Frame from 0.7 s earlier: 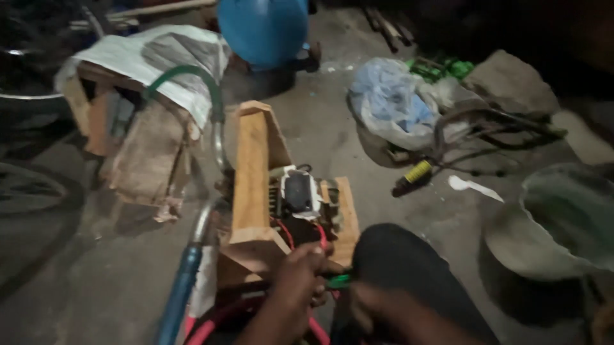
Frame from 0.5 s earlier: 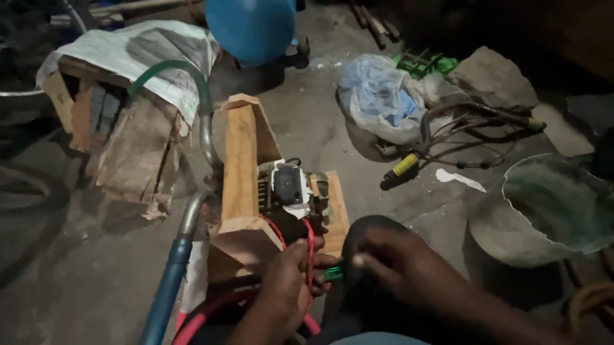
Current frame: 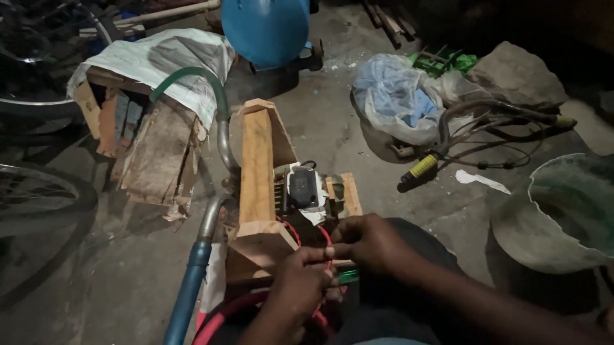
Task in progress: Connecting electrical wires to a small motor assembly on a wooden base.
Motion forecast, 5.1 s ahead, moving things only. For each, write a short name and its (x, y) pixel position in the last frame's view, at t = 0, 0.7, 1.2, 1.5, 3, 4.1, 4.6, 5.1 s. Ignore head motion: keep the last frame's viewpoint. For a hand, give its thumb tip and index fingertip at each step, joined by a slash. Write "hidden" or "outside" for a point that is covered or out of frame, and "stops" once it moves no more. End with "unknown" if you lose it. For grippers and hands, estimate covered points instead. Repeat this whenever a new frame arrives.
red electrical wires: (328, 247) (336, 245) (334, 248) (342, 248) (332, 245) (331, 238) (329, 238) (334, 215)
left hand: (331, 276)/(331, 256) (334, 264)/(338, 251) (334, 268)/(338, 260) (346, 277)/(345, 252) (334, 266)/(342, 270) (327, 266)/(319, 267) (322, 253)/(329, 254) (332, 204)/(326, 205)
right hand: (329, 253)/(334, 249) (345, 250)/(342, 234) (343, 255)/(347, 246) (349, 235)/(351, 231) (336, 237)/(326, 246) (325, 247)/(322, 257) (375, 229)/(375, 224) (505, 307)/(516, 305)

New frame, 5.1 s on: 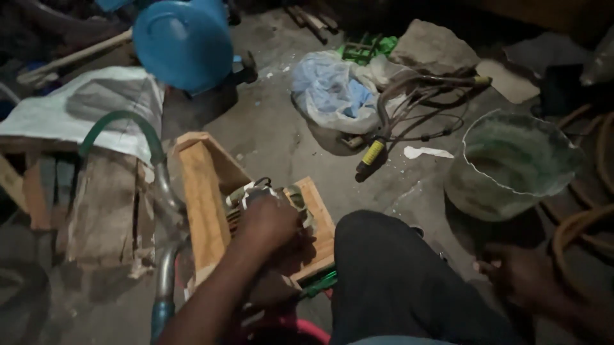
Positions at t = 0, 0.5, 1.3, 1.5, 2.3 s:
red electrical wires: (287, 228) (285, 202) (274, 200) (276, 195) (269, 194)
yellow-handled pliers: hidden hidden hidden (475, 279) (312, 260)
left hand: (287, 217)/(283, 219) (274, 185)/(272, 186) (263, 185)/(257, 182) (265, 175)/(260, 186) (246, 201)/(243, 200)
right hand: (476, 267)/(486, 262) (476, 270)/(501, 287) (476, 293)/(479, 291) (478, 282)/(479, 281) (320, 269)/(295, 278)

